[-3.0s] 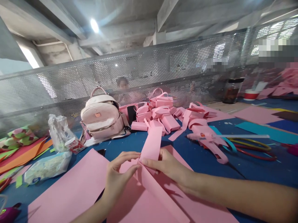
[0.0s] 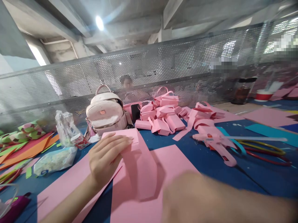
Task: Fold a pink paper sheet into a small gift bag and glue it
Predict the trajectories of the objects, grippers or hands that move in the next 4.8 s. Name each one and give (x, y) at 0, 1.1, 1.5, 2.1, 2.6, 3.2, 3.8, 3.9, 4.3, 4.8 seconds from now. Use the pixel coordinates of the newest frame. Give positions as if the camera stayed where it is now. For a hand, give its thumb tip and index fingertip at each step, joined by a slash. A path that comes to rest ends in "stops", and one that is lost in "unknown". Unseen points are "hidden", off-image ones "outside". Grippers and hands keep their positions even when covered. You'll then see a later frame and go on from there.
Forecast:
creased pink paper for the gift bag: (137, 158) (146, 160) (148, 167) (148, 170) (150, 174) (150, 174) (154, 173) stops
left hand: (122, 146)/(131, 144) (138, 146)/(150, 146) (150, 153)/(155, 153) (150, 157)/(155, 157) (149, 155)/(157, 156) (153, 158)/(159, 157) (151, 152)/(158, 154) (150, 152)/(157, 154) (148, 151)/(152, 154) (148, 151)/(151, 160)
right hand: (167, 208)/(157, 209) (160, 152)/(158, 147) (159, 156)/(158, 152) (158, 151)/(158, 152) (161, 153)/(159, 154) (163, 155)/(160, 156) (160, 153)/(157, 153) (160, 154)/(157, 153) (161, 151)/(155, 152) (162, 152)/(156, 153)

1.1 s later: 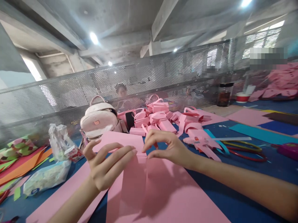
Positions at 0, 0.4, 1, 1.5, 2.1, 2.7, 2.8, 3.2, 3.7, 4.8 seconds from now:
creased pink paper for the gift bag: (132, 166) (134, 172) (133, 175) (134, 178) (134, 178) (139, 177) (139, 177) (139, 177) (138, 177) (128, 173)
left hand: (125, 153)/(136, 153) (134, 159)/(141, 159) (132, 163)/(140, 163) (132, 161)/(142, 161) (136, 163)/(143, 163) (135, 159)/(143, 160) (135, 159)/(142, 160) (133, 157)/(138, 160) (134, 158)/(137, 166) (130, 146)/(134, 152)
right hand: (144, 158)/(143, 153) (142, 161)/(143, 158) (142, 157)/(143, 157) (145, 159)/(143, 159) (146, 160)/(144, 161) (144, 159)/(143, 159) (143, 159)/(142, 158) (144, 157)/(141, 158) (144, 157)/(142, 159) (145, 145)/(141, 145)

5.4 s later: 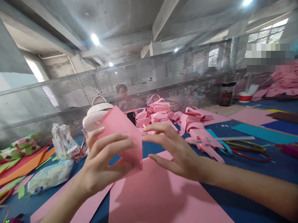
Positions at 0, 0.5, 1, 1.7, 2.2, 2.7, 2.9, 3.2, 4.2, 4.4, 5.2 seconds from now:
creased pink paper for the gift bag: (122, 136) (136, 149) (145, 157) (146, 157) (145, 158) (147, 153) (150, 156) (147, 155) (141, 159) (145, 162) (142, 159)
left hand: (134, 153)/(132, 162) (152, 176)/(144, 184) (146, 167)/(150, 173) (138, 167)/(146, 159) (140, 167)/(149, 164) (140, 173)/(134, 151) (145, 180)/(137, 155) (142, 178)/(134, 153) (139, 183)/(140, 161) (138, 176)/(137, 164) (133, 178)/(134, 175)
right hand: (150, 154)/(141, 141) (143, 161)/(139, 165) (139, 165)/(143, 168) (148, 166)/(152, 174) (154, 164)/(155, 169) (158, 167)/(156, 170) (157, 175)/(154, 178) (152, 182)/(142, 183) (155, 186)/(148, 188) (149, 190)/(146, 186) unknown

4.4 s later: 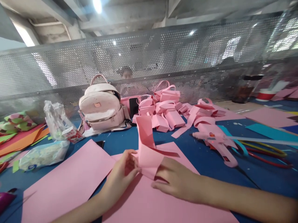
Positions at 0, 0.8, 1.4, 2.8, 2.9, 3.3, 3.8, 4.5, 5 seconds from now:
creased pink paper for the gift bag: (148, 154) (146, 150) (146, 147) (146, 150) (147, 150) (145, 148) (149, 158) (147, 154) (141, 143)
left hand: (140, 168)/(139, 155) (134, 169)/(135, 166) (135, 171)/(137, 169) (135, 173)/(136, 174) (135, 174)/(136, 174) (135, 175)/(140, 171) (137, 174)/(131, 172) (133, 169)/(131, 169) (135, 163)/(141, 156)

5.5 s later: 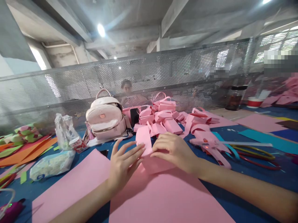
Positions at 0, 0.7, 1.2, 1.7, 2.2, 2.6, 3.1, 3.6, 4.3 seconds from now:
creased pink paper for the gift bag: (149, 152) (148, 156) (148, 157) (150, 154) (149, 154) (147, 152) (145, 149) stops
left hand: (141, 156)/(147, 149) (145, 159)/(152, 157) (145, 159)/(151, 157) (143, 158)/(143, 158) (144, 159)/(143, 160) (145, 162)/(140, 161) (142, 170)/(139, 172) stops
right hand: (149, 152)/(152, 155) (148, 157)/(154, 158) (148, 157)/(151, 158) (153, 152)/(157, 157) (150, 155)/(151, 158) (150, 158)/(152, 164) (146, 168)/(147, 170) (145, 170)/(144, 173) (146, 168)/(146, 170)

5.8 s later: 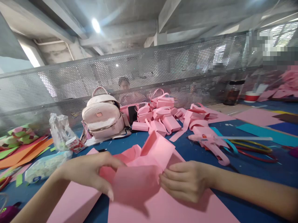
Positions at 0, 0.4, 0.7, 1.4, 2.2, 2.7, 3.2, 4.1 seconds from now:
creased pink paper for the gift bag: (142, 170) (143, 163) (136, 178) (149, 178) (148, 179) (148, 179) (158, 183) (120, 199)
left hand: (120, 198)/(128, 185) (114, 135)/(118, 138) (118, 156)/(124, 149) (144, 159)/(143, 164) (147, 164)/(144, 156) (147, 166)/(146, 161) (149, 166)/(148, 166) (145, 179)/(151, 172)
right hand: (166, 186)/(163, 185) (169, 192)/(164, 190) (171, 187)/(167, 189) (162, 166)/(158, 158) (152, 163)/(160, 163) (152, 160)/(164, 169) (154, 161)/(159, 167) (157, 192)/(156, 194)

